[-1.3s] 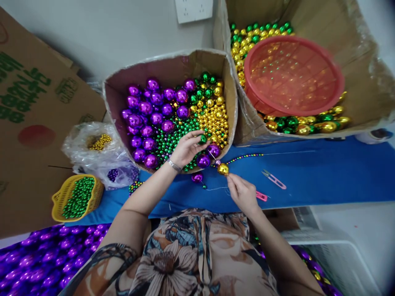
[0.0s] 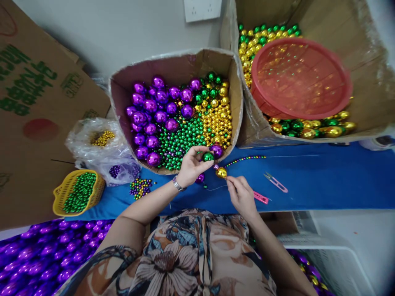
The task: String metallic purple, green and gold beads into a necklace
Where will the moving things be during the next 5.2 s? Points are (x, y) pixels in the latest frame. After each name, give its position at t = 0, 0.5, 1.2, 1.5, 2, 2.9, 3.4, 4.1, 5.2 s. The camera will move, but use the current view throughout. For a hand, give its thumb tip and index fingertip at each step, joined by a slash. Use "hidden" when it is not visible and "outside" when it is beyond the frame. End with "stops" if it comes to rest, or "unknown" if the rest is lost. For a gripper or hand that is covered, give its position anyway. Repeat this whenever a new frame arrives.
long beading needle: (216, 167) (215, 166) (216, 167) (216, 167) (216, 168) (219, 161) (225, 161) (218, 164) (236, 176)
partly strung bead necklace: (202, 181) (202, 181) (202, 181) (202, 181) (202, 181) (202, 181) (202, 181) (202, 181) (221, 191)
medium gold bead: (222, 173) (221, 172) (221, 173) (221, 173) (221, 174) (229, 176) (234, 175) (228, 176) (234, 193)
medium green bead: (208, 157) (206, 156) (207, 157) (207, 157) (207, 159) (221, 162) (225, 161) (216, 162) hidden
left hand: (213, 163)/(207, 151) (211, 160)/(205, 150) (212, 163)/(204, 151) (212, 163)/(204, 151) (213, 165)/(205, 152) (201, 135)/(213, 133) (214, 130)/(217, 128) (207, 148)/(209, 145) (233, 168)/(237, 162)
right hand: (229, 183)/(225, 178) (229, 183)/(225, 178) (229, 182)/(225, 178) (230, 182)/(225, 178) (229, 183)/(225, 180) (232, 180)/(232, 171) (237, 181)/(237, 173) (233, 182)/(233, 173) (238, 186)/(230, 183)

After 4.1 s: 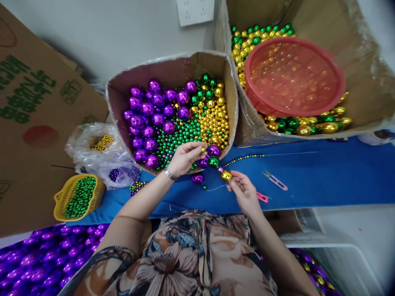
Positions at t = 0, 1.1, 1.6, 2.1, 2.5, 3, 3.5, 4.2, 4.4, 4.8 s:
long beading needle: (215, 164) (233, 175) (373, 179) (268, 166) (235, 162) (212, 171) (212, 172) (214, 177) stops
partly strung bead necklace: (199, 180) (219, 191) (210, 188) (207, 191) (204, 192) stops
medium gold bead: (226, 176) (232, 192) (218, 190) (204, 188) (194, 187) stops
medium green bead: (214, 162) hidden hidden (215, 195) (211, 197) stops
small gold bead: (204, 150) hidden (224, 195) stops
large purple bead: (204, 162) (204, 162) (204, 162) (204, 162) (201, 157) (192, 154) (194, 157) (201, 168) stops
left hand: (203, 149)/(205, 145) (228, 168)/(232, 162) (228, 199)/(225, 197) (214, 194)/(213, 179) (207, 165)/(203, 149) (185, 149)/(191, 147) (189, 155)/(195, 148) (199, 170)/(202, 157) stops
right hand: (232, 182)/(231, 173) (235, 186)/(228, 183) (337, 187)/(324, 179) (354, 166)/(336, 155) (240, 184)/(234, 176) (227, 190)/(221, 184) (226, 188)/(220, 183) (223, 188)/(217, 184) stops

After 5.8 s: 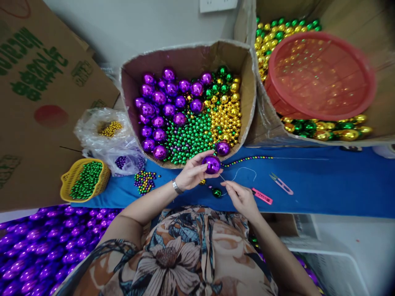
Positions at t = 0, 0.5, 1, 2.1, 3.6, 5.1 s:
long beading needle: (222, 178) (222, 166) (210, 169) (219, 178) (234, 157) (220, 165)
large purple bead: (212, 165) (228, 174) (218, 176) (222, 180) (228, 174) (228, 174)
small green bead: hidden hidden (196, 150) (216, 176) hidden hidden
left hand: (209, 167)/(214, 153) (200, 162)/(202, 158) (197, 152)/(197, 149) (215, 175)/(214, 175) (232, 140)/(235, 142) (217, 155)/(212, 141)
right hand: (227, 187)/(221, 185) (235, 186)/(231, 187) (228, 188)/(224, 188) (230, 186)/(226, 182) (236, 175)/(229, 171) (228, 179)/(223, 174)

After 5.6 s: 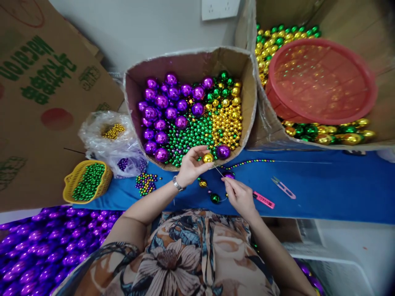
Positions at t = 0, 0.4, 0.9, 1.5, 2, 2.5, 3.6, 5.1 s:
long beading needle: (219, 171) (217, 173) (217, 162) (211, 164) (211, 163) (211, 163) (214, 162) (228, 156)
medium gold bead: (208, 158) (204, 160) (225, 173) (219, 174) (218, 172) (219, 172) (222, 172) (233, 168)
small light purple bead: hidden hidden hidden hidden hidden (202, 150) (208, 152) (230, 161)
left hand: (213, 164)/(206, 148) (209, 164)/(202, 151) (189, 154)/(190, 148) (194, 146)/(196, 140) (195, 148)/(198, 146) (202, 149)/(205, 146) (210, 150)/(214, 153) (227, 93)/(228, 92)
right hand: (227, 184)/(220, 179) (225, 186)/(219, 180) (230, 185)/(225, 180) (226, 185)/(221, 180) (225, 184)/(221, 179) (225, 184)/(221, 178) (229, 182)/(225, 179) (238, 179)/(233, 175)

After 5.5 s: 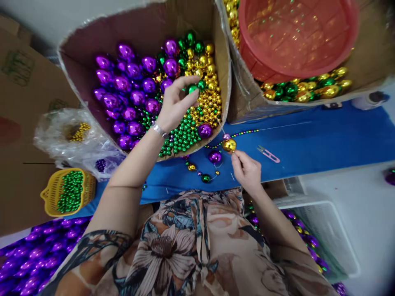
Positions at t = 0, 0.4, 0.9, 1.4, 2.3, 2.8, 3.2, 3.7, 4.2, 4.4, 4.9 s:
long beading needle: (225, 134) (219, 137) (201, 151) (203, 154) (203, 140) (206, 137) (206, 138) (202, 136) (206, 147) (205, 156) (215, 148)
medium gold bead: (229, 146) (228, 151) (213, 161) (210, 160) (217, 158) (219, 156) (219, 156) (218, 156) (217, 157) (213, 164) (213, 164)
small light purple bead: (226, 137) (223, 143) (207, 156) (205, 154) (213, 152) (216, 150) (216, 149) (214, 149) (212, 151) (209, 160) hidden
medium green bead: hidden (186, 136) (187, 142) (193, 148) (208, 144) (209, 142) (209, 142) (206, 142) (204, 146) (203, 155) (213, 158)
small gold bead: hidden hidden hidden hidden hidden hidden hidden (189, 126) (194, 139) (197, 151) hidden
right hand: (234, 156)/(229, 155) (233, 164)/(228, 160) (222, 170)/(218, 168) (218, 168)/(213, 166) (222, 165)/(219, 152) (225, 163)/(223, 150) (226, 163)/(224, 150) (225, 162)/(223, 149) (224, 164)/(220, 152) (220, 167)/(215, 155) (222, 159)/(215, 148)

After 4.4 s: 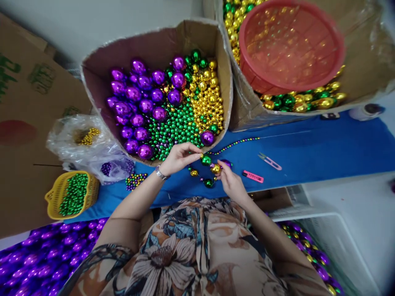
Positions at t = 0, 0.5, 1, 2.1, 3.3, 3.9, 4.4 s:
long beading needle: (208, 161) (218, 153) (268, 134) (332, 135) (225, 147) (215, 154) (215, 155)
partly strung bead necklace: (202, 179) (204, 178) (222, 166) (197, 178) (191, 186) stops
large purple bead: (226, 165) (224, 165) (222, 165) (196, 177) (191, 187) stops
medium gold bead: (216, 169) (216, 169) (234, 172) hidden (203, 184) stops
small light purple bead: (212, 165) hidden hidden hidden (202, 174) stops
medium green bead: (206, 160) (216, 163) (235, 166) hidden (203, 167) stops
small gold bead: (201, 155) hidden hidden (230, 177) (217, 172) stops
large purple bead: (207, 138) (207, 138) (207, 138) (207, 138) (201, 137) (196, 143) (195, 141)
left hand: (201, 156)/(203, 152) (212, 151)/(213, 150) (222, 175)/(221, 159) (230, 179)/(230, 175) (204, 138)/(202, 129) (201, 148)/(198, 131) (199, 148)/(195, 132)
right hand: (222, 173)/(217, 160) (224, 164)/(218, 154) (251, 158)/(240, 154) (307, 149)/(297, 148) (234, 169)/(227, 162) (228, 172)/(221, 165) (231, 171)/(224, 165)

